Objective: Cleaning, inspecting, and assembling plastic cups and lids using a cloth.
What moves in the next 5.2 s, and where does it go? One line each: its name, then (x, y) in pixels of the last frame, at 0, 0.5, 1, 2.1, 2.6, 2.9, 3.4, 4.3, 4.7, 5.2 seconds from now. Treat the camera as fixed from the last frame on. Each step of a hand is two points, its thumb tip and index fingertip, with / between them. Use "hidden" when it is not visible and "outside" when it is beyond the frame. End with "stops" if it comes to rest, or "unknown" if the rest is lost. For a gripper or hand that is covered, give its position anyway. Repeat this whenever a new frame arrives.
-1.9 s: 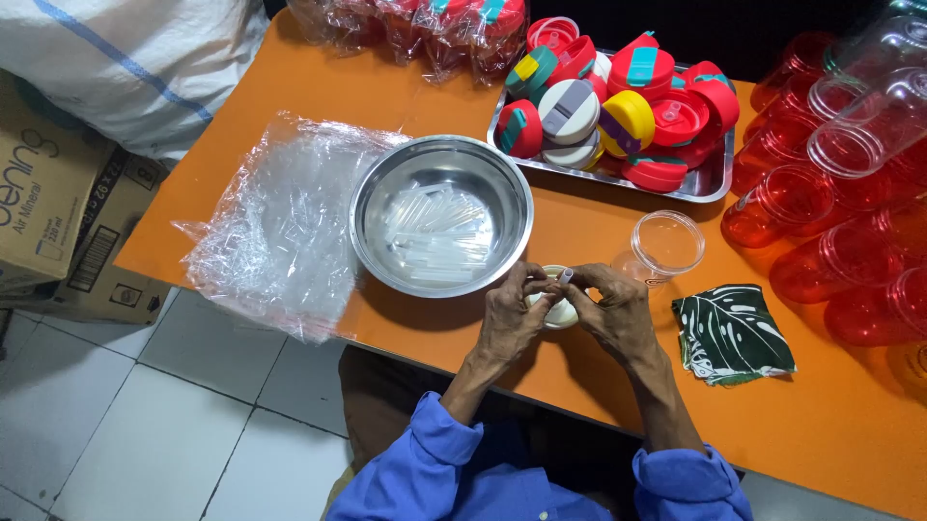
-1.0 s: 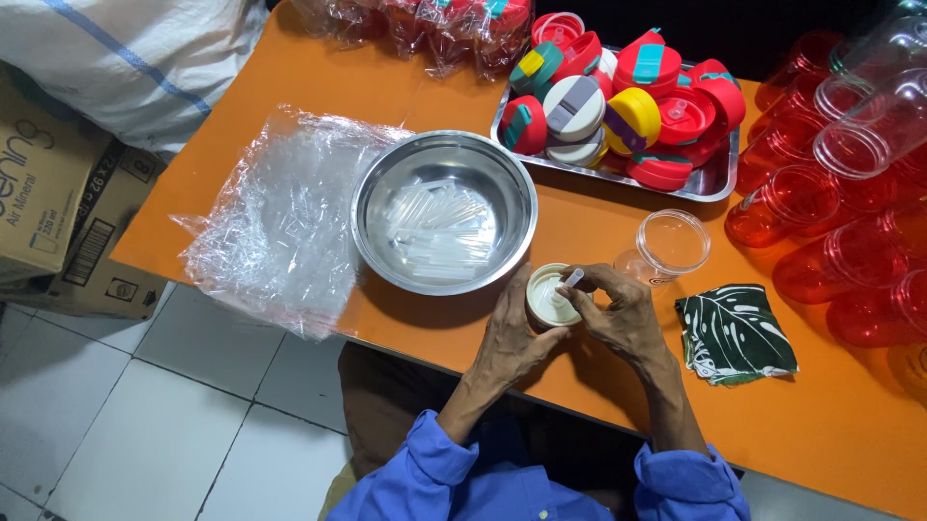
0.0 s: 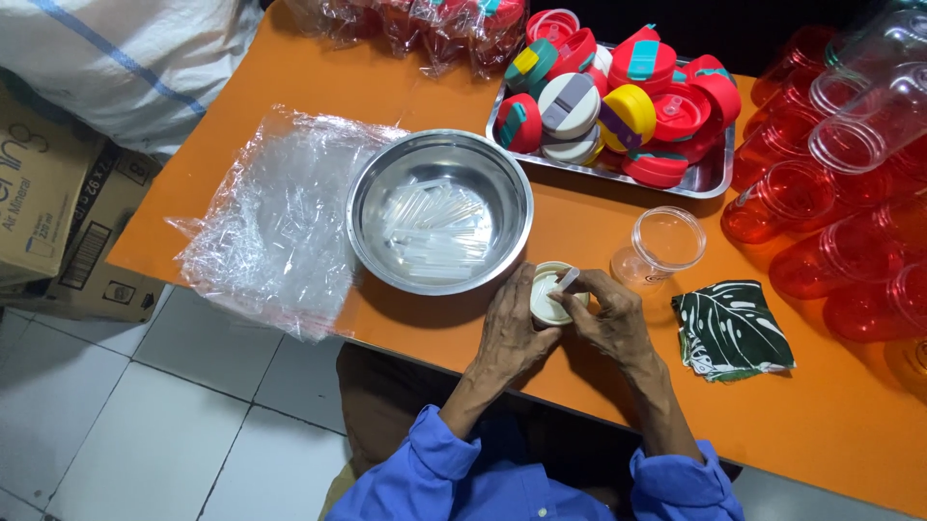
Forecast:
white lid with grey flap: (552, 294) (557, 308) (552, 332) (547, 350) (552, 357) (544, 357) (545, 361) (522, 334) (541, 347) (547, 339)
translucent straw: (566, 281) (576, 293) (566, 302) hidden (589, 330) (591, 332) (597, 338) hidden hidden hidden
green and white leaf-print cloth: (731, 331) (731, 331) (725, 322) (596, 301) (630, 304) (630, 302) (602, 313) (578, 319) (611, 295) (593, 308)
left hand: (558, 329)/(535, 267) (567, 339)/(547, 282) (564, 367)/(538, 293) (539, 364)/(541, 317) (529, 357)/(557, 333) (514, 333)/(553, 329) (517, 316)/(545, 342) (525, 334)/(541, 308) (540, 352)/(536, 314) (552, 353)/(536, 305)
right hand: (555, 288)/(560, 283) (576, 310)/(587, 293) (682, 347)/(725, 316) (624, 358)/(603, 321) (649, 332)/(638, 315) (659, 329)/(644, 295) (644, 339)/(621, 328) (602, 366)/(564, 331) (620, 345)/(586, 313) (604, 329)/(594, 305)

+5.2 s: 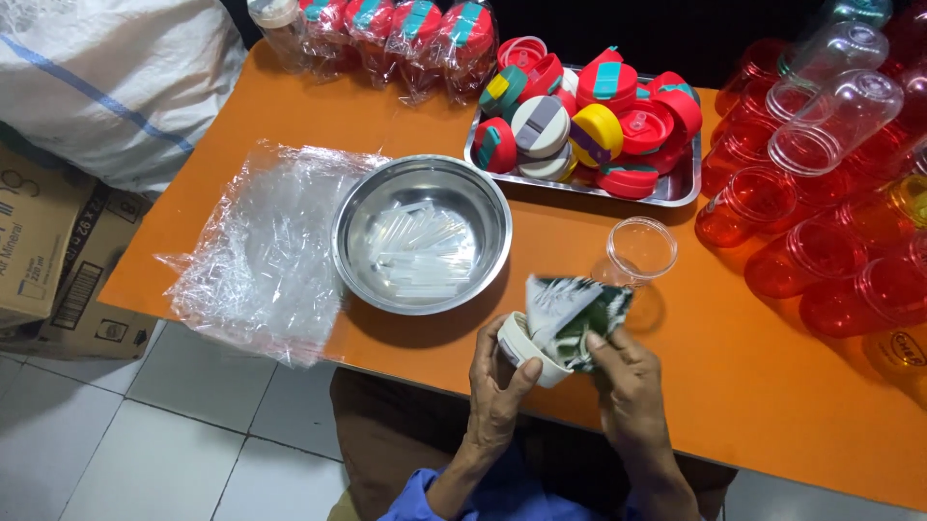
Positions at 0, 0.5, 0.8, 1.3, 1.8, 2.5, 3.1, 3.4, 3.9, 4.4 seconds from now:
white lid with grey flap: (530, 350) (502, 332) (533, 350) (514, 337) (520, 329) (578, 304) (677, 225) (684, 208) (678, 218) (660, 235)
translucent straw: hidden (571, 288) (554, 334) (544, 301) (557, 296) (637, 299) hidden hidden hidden hidden
green and white leaf-print cloth: (574, 317) (536, 329) (585, 276) (598, 330) (685, 336) (705, 339) stops
left hand: (535, 363)/(519, 317) (529, 361)/(501, 308) (536, 374)/(517, 315) (505, 350)/(496, 307) (509, 339)/(505, 300) (598, 335)/(557, 274) (703, 273)/(665, 159) (702, 248)/(671, 145) (658, 245)/(655, 169) (649, 298)/(611, 216)
right hand: (587, 337)/(576, 314) (603, 375)/(540, 342) (627, 344)/(589, 284) (619, 362)/(605, 336) (709, 333)/(710, 333) (635, 372)/(686, 300) (663, 262)/(713, 176) (659, 247)/(724, 170) (650, 256)/(707, 188) (636, 269)/(687, 209)

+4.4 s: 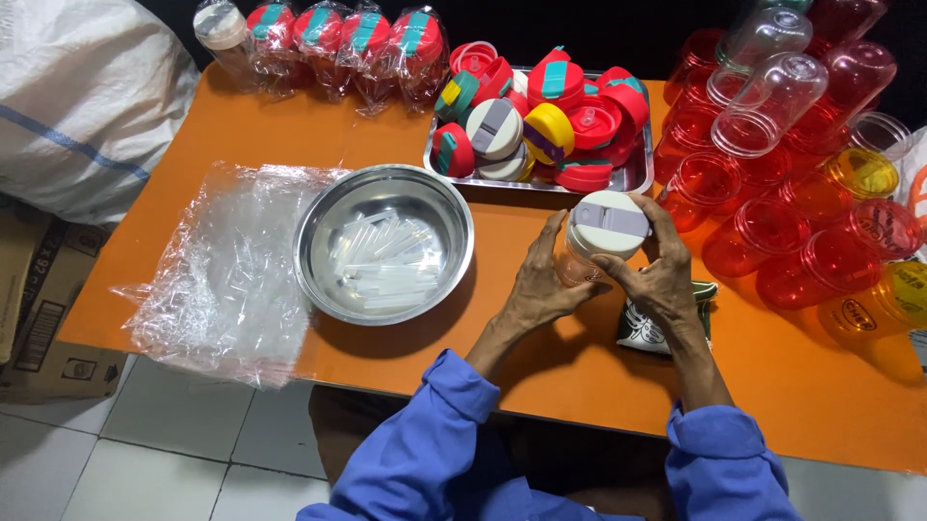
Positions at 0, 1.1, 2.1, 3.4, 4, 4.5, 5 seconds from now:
white lid with grey flap: (610, 224) (604, 231) (601, 231) (594, 234) (594, 230) (592, 232) (593, 238)
left hand: (608, 286)/(565, 210) (606, 263)/(572, 215) (593, 261)/(572, 209) (610, 264)/(571, 219) stops
right hand: (590, 259)/(633, 197) (586, 268)/(630, 204) (584, 263)/(608, 194) (586, 265)/(586, 191) (570, 248)/(607, 193) (573, 261)/(590, 199) (597, 274)/(576, 204)

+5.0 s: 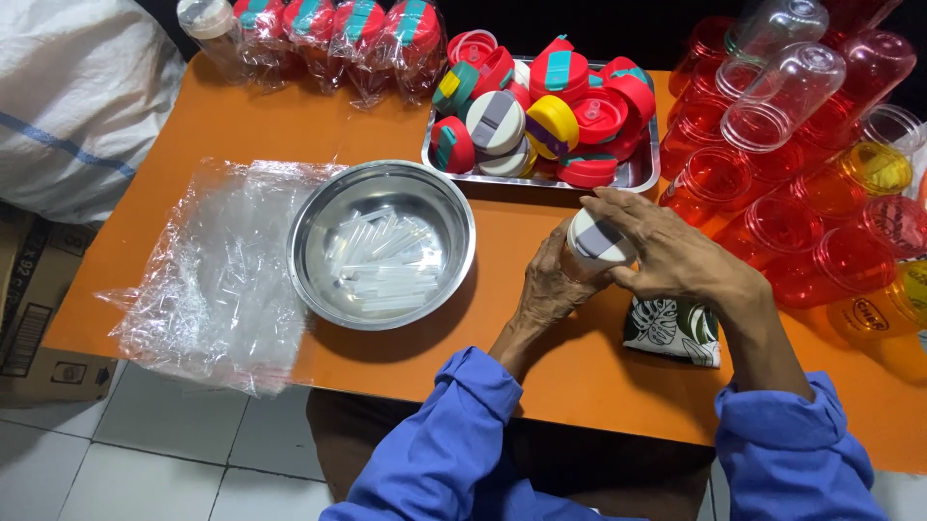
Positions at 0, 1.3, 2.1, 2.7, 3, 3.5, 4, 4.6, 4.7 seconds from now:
white lid with grey flap: (600, 237) (600, 228) (605, 234) (604, 236) (604, 235) (606, 235) (610, 230) (636, 211) (635, 212)
clear plastic cup: (581, 262) (579, 259) (581, 258) (582, 261) (582, 261) (584, 261) (593, 260) (615, 244) (614, 245)
left hand: (618, 269)/(582, 221) (608, 265)/(576, 218) (605, 271)/(579, 225) (624, 273)/(582, 220) (630, 273)/(580, 217) (625, 272)/(577, 220) (589, 271)/(577, 222) (597, 278)/(591, 232) (597, 276)/(592, 232)
right hand: (605, 276)/(582, 202) (565, 257)/(620, 203) (587, 281)/(602, 197) (602, 276)/(595, 195) (601, 275)/(596, 193) (595, 276)/(600, 194) (580, 269)/(673, 194) (598, 244)/(676, 197) (596, 243)/(673, 203)

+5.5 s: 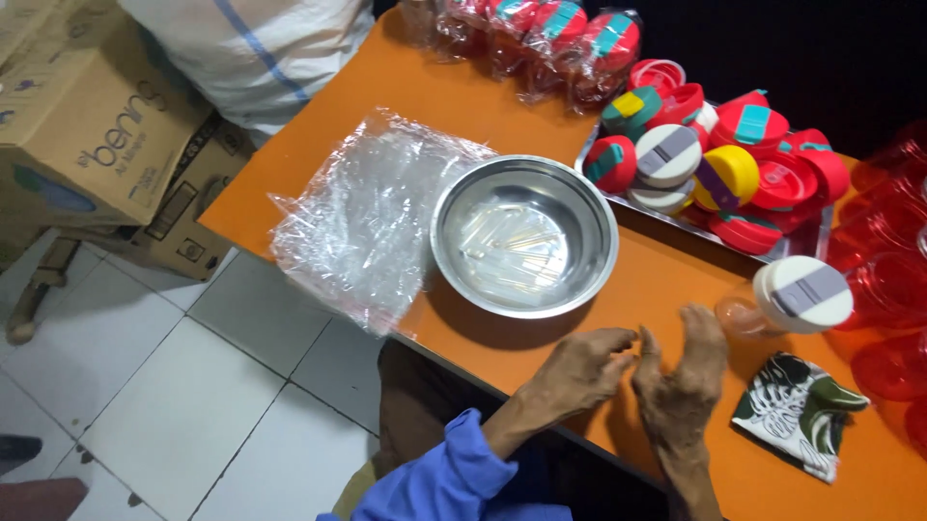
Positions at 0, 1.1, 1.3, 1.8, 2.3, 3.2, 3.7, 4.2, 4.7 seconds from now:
clear plastic bag: hidden (376, 212) (377, 214) (375, 213) (425, 209) (704, 280) (739, 319) (699, 371) (765, 318)
left hand: (633, 352)/(627, 355) (394, 238)/(378, 214) (382, 236)/(384, 227) (377, 240)/(382, 227) (428, 234)/(432, 228) (607, 280)/(598, 268) (615, 289)/(611, 273) (696, 309)/(683, 232) (727, 224)/(693, 190)
right hand: (651, 326)/(684, 310) (415, 319)/(408, 269) (509, 364)/(555, 340) (485, 397)/(509, 361) (465, 262)/(489, 227) (796, 272)/(771, 264) (918, 278)/(918, 278) (854, 312)/(849, 291) (917, 275)/(926, 264)

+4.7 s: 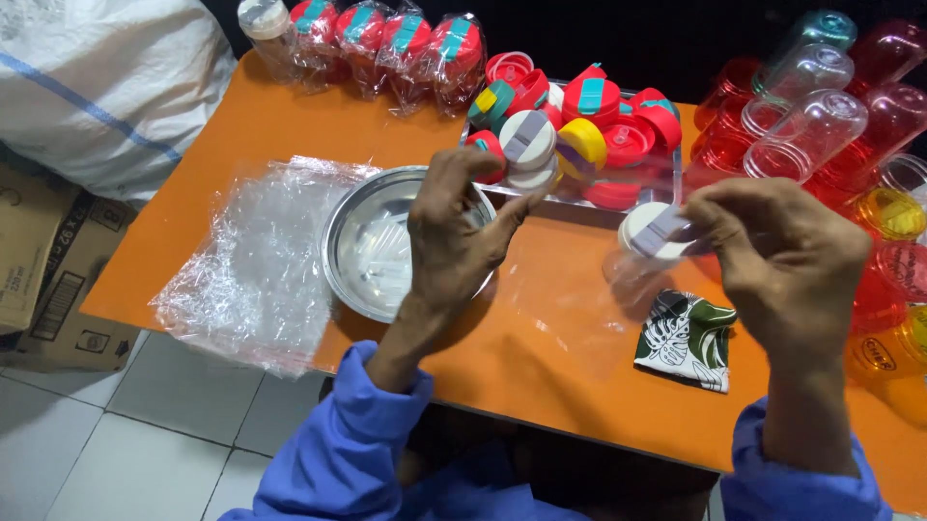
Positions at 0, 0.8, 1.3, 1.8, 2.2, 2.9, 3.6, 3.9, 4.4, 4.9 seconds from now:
clear plastic bag: (601, 268) (534, 321) (554, 348) (553, 339) (562, 345) (561, 317) (553, 328) (545, 355) (561, 347) (575, 346)
left hand: (543, 195)/(505, 172) (490, 305)/(520, 301) (530, 268)/(537, 270) (554, 245)/(550, 255) (565, 246)/(567, 249) (554, 219)/(554, 223) (561, 232)/(561, 235) (570, 258)/(574, 255) (565, 242)/(570, 243) (553, 247)/(558, 246)
right hand: (694, 202)/(698, 191) (594, 350)/(685, 275) (602, 330)/(609, 310) (591, 355)/(633, 313) (572, 337)/(607, 303) (514, 422)/(515, 397) (544, 409)/(538, 385) (564, 294)/(573, 262) (573, 324)/(574, 326) (603, 338)/(600, 319)

